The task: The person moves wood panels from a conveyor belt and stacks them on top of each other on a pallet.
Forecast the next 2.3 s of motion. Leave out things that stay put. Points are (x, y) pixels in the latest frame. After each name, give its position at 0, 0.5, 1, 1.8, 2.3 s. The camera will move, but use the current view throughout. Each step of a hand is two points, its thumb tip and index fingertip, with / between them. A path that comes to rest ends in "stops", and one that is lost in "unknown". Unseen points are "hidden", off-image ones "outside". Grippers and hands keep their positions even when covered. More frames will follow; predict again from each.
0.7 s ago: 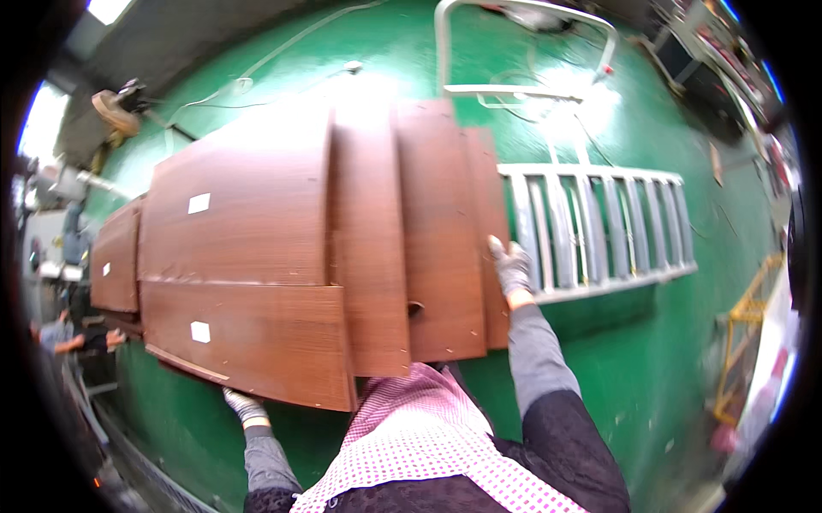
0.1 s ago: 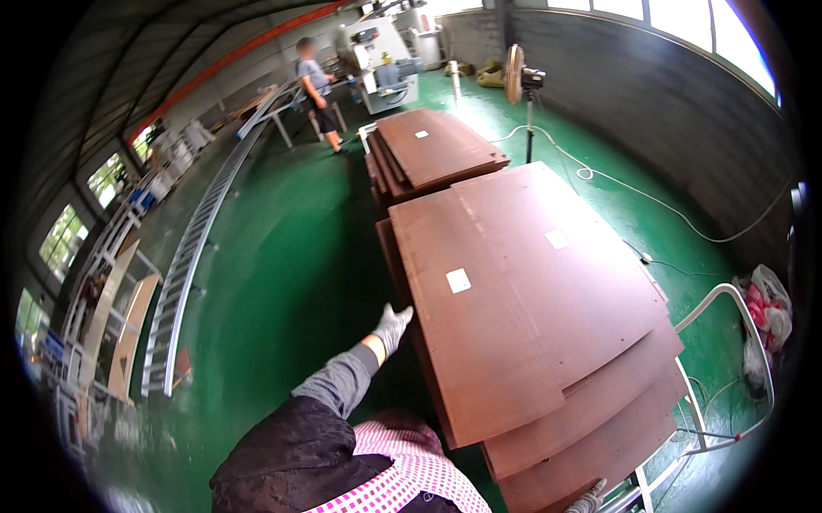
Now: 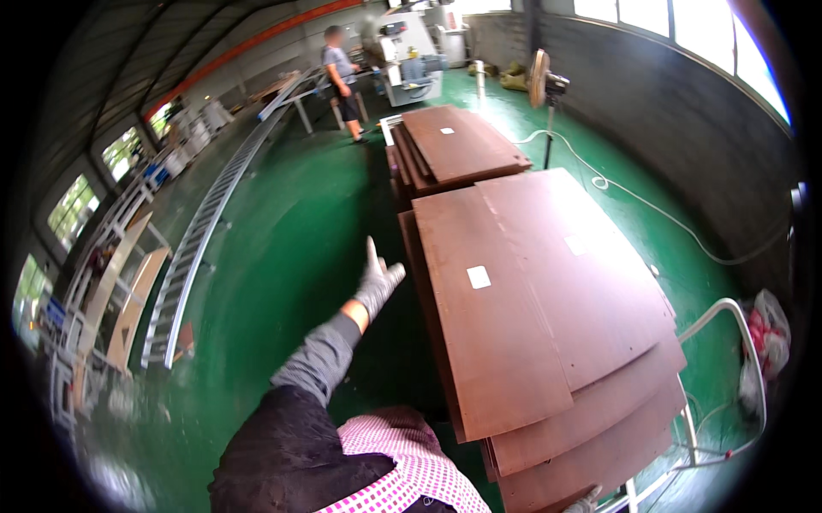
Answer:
large stack of brown wood panels: (546, 314) (548, 320) (569, 355) (587, 417) (611, 454)
left hand: (402, 266)/(371, 242) (285, 144)/(276, 117) (426, 277)/(426, 290) (432, 302)/(427, 305) (442, 322)/(440, 326)
right hand: (601, 474)/(601, 482) (609, 457)/(609, 464) (597, 491)/(585, 509) outside outside

